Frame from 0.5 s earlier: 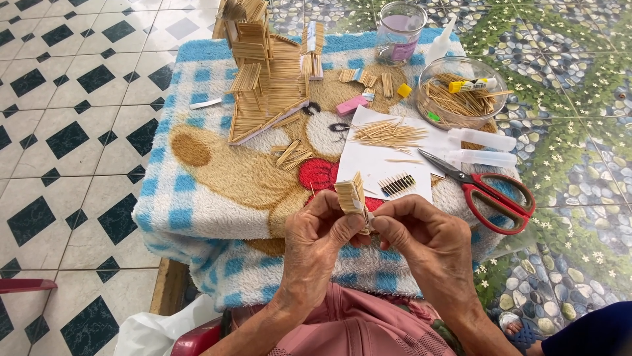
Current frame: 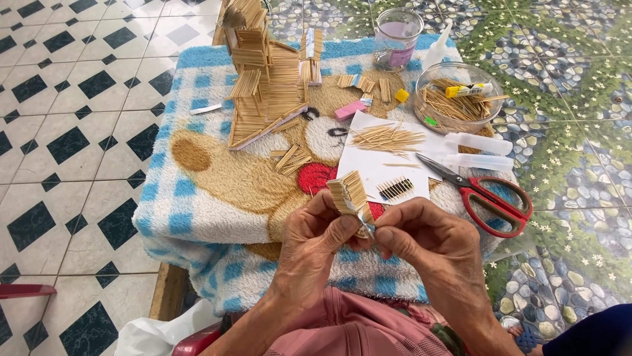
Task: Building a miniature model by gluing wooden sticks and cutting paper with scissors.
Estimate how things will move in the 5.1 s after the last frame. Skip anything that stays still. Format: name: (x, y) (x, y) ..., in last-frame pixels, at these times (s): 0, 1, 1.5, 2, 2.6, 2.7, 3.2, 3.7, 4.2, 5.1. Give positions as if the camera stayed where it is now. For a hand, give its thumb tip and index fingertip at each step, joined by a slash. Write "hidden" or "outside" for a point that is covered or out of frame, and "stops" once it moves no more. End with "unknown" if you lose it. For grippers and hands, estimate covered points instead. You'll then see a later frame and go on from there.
curved toothpick panel with paper strip: (352, 202) (352, 199) (352, 200) (350, 199) (342, 193) (344, 193) (358, 203) (349, 202) (352, 203) (358, 213)
left hand: (355, 219)/(355, 212) (352, 216)/(353, 210) (350, 215)/(354, 215) (349, 214)/(348, 214) (340, 206)/(336, 210) (342, 207)/(338, 210) (353, 216)/(355, 217) (354, 218)/(356, 217) (358, 221)/(357, 214) (364, 225)/(357, 223)
right hand: (379, 233)/(381, 228) (380, 222)/(388, 222) (390, 212)/(394, 213) (408, 199)/(401, 207) (439, 184)/(440, 182) (457, 181)/(459, 179) (432, 189)/(436, 184) (367, 236)/(373, 227) (372, 228)/(378, 234) (374, 228)/(376, 224)

